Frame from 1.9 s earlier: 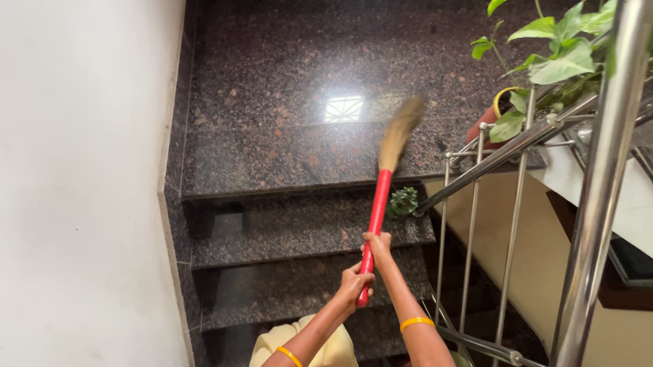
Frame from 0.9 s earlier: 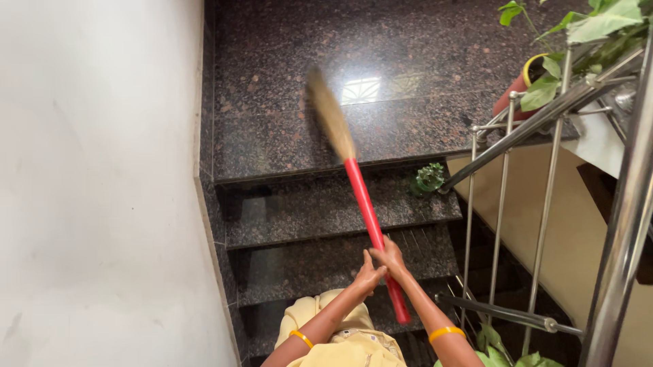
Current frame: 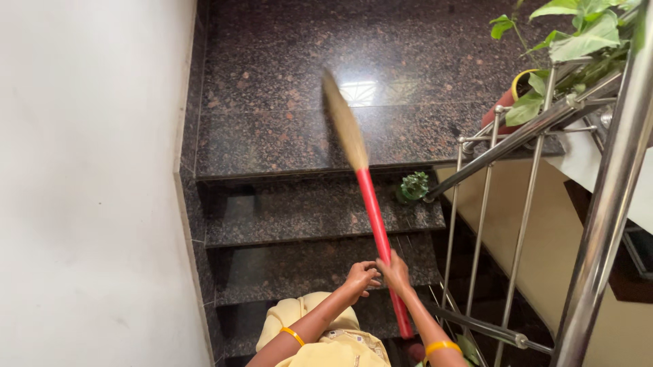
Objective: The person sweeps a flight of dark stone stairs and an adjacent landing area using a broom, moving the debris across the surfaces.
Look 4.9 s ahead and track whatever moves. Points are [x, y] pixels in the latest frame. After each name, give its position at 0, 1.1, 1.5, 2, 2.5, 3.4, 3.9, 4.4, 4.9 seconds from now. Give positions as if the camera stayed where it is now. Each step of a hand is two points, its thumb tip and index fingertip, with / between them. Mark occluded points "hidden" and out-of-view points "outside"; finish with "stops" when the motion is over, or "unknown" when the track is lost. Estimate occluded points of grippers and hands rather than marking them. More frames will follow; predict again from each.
grass broom with red handle: [368, 196] [280, 173] [274, 102] [297, 92] [307, 85] [398, 107] [435, 145] [396, 137] [321, 100]
left hand: [376, 270]/[377, 263] [325, 230]/[309, 226] [275, 195]/[272, 194] [282, 168]/[276, 169] [309, 154]/[293, 159] [381, 176]/[377, 171] [377, 181]/[378, 177] [378, 187]/[379, 185] [351, 156]/[328, 149]
right hand: [374, 254]/[383, 249] [308, 217]/[315, 222] [277, 144]/[283, 149] [284, 127]/[288, 140] [308, 154]/[311, 151] [390, 179]/[397, 178] [419, 202]/[424, 212] [389, 200]/[394, 206] [342, 160]/[342, 166]

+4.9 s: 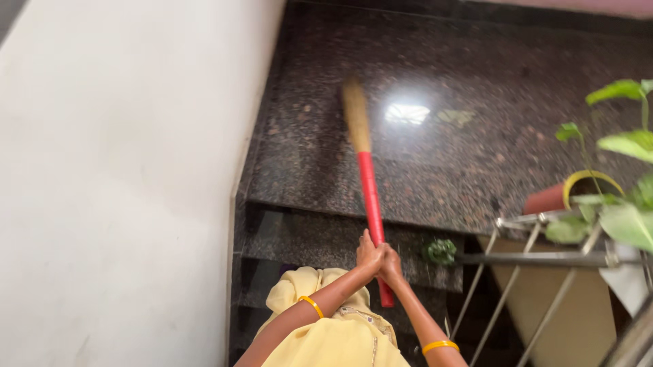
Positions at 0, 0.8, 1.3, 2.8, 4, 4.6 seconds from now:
grass broom with red handle: [368, 183] [381, 159] [317, 132] [428, 95] [470, 169] [430, 139]
left hand: [384, 243]/[365, 227] [373, 239]/[360, 232] [332, 203]/[329, 198] [383, 148]/[378, 140] [379, 187]/[383, 181] [360, 171]/[365, 167]
right hand: [375, 244]/[374, 247] [376, 210]/[380, 212] [325, 190]/[332, 187] [391, 133]/[393, 137] [414, 187]/[414, 193] [388, 156]/[391, 159]

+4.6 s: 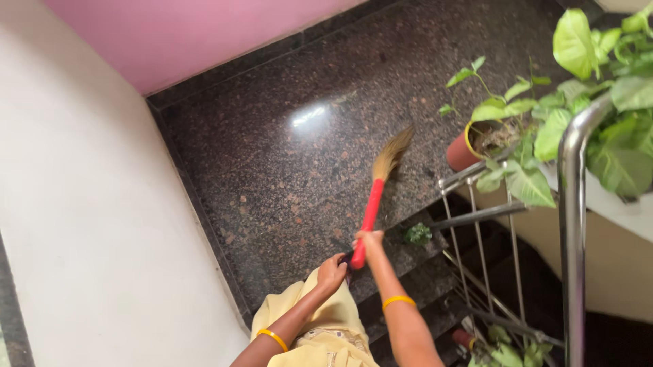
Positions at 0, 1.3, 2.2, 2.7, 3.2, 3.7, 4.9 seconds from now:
grass broom with red handle: [374, 198] [408, 208] [404, 179] [383, 156] [244, 163] [287, 78] [418, 132]
left hand: [346, 261]/[344, 251] [399, 245]/[393, 238] [387, 223]/[380, 220] [384, 220]/[368, 213] [296, 185]/[284, 186] [256, 121]/[253, 123] [393, 122]/[393, 123]
right hand: [354, 231]/[358, 231] [411, 266]/[417, 266] [402, 229]/[405, 227] [387, 211]/[390, 208] [279, 185]/[283, 191] [289, 113]/[293, 117] [400, 169]/[409, 170]

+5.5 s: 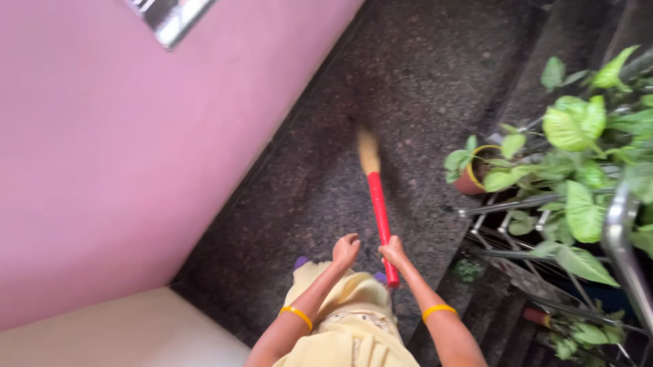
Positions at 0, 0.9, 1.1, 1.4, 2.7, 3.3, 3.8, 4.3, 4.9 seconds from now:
grass broom with red handle: [379, 200] [390, 158] [410, 155] [377, 159] [379, 140] [339, 121] [365, 86] [368, 60] [430, 89]
left hand: [359, 238]/[358, 231] [356, 212]/[354, 205] [364, 211]/[363, 207] [375, 198]/[362, 191] [360, 176]/[353, 170] [321, 160]/[318, 156] [354, 121]/[345, 120] [367, 109]/[359, 109] [377, 114]/[372, 112]
right hand: [378, 246]/[380, 244] [383, 186]/[388, 189] [390, 177]/[397, 178] [363, 198]/[366, 199] [355, 178]/[355, 182] [330, 162]/[333, 161] [349, 126]/[350, 128] [366, 98]/[369, 96] [403, 109]/[411, 112]

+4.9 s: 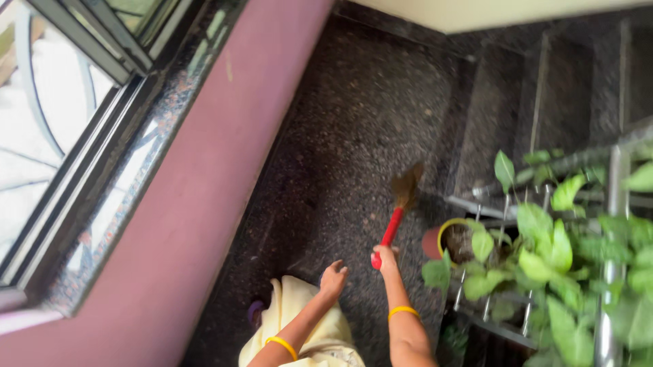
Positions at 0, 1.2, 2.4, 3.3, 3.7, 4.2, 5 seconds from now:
grass broom with red handle: [396, 217] [382, 299] [338, 238] [368, 239] [415, 235] [401, 227] [303, 177]
left hand: [347, 265]/[341, 256] [338, 306]/[343, 300] [308, 243]/[312, 242] [345, 249]/[342, 247] [346, 251]/[343, 252] [345, 243]/[343, 245] [322, 217]/[311, 212]
right hand: [373, 244]/[381, 244] [353, 311]/[355, 315] [310, 250]/[307, 254] [331, 282]/[336, 284] [373, 246]/[375, 249] [358, 244]/[359, 247] [308, 219]/[312, 223]

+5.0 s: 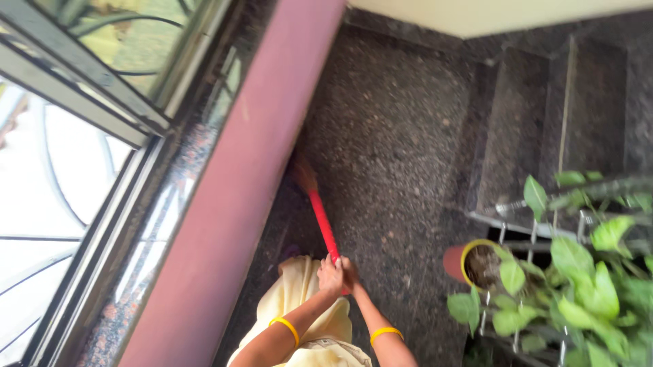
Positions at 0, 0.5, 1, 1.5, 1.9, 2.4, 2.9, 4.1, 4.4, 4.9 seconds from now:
grass broom with red handle: [320, 214] [384, 183] [329, 139] [397, 114] [375, 75] [384, 54] [371, 20] [471, 64] [454, 98] [390, 86]
left hand: [340, 257]/[329, 250] [329, 193]/[328, 195] [328, 172]/[328, 175] [351, 119]/[349, 123] [371, 110]/[370, 119] [357, 63]/[357, 71] [370, 60]/[370, 71] [408, 86]/[411, 91] [398, 101]/[400, 102] [366, 102]/[360, 104]
right hand: [326, 259]/[330, 262] [362, 217]/[367, 216] [322, 178]/[324, 178] [384, 152]/[388, 151] [365, 117]/[366, 118] [369, 89]/[374, 91] [366, 54]/[371, 53] [447, 81]/[448, 84] [426, 110]/[429, 117] [354, 120]/[361, 122]

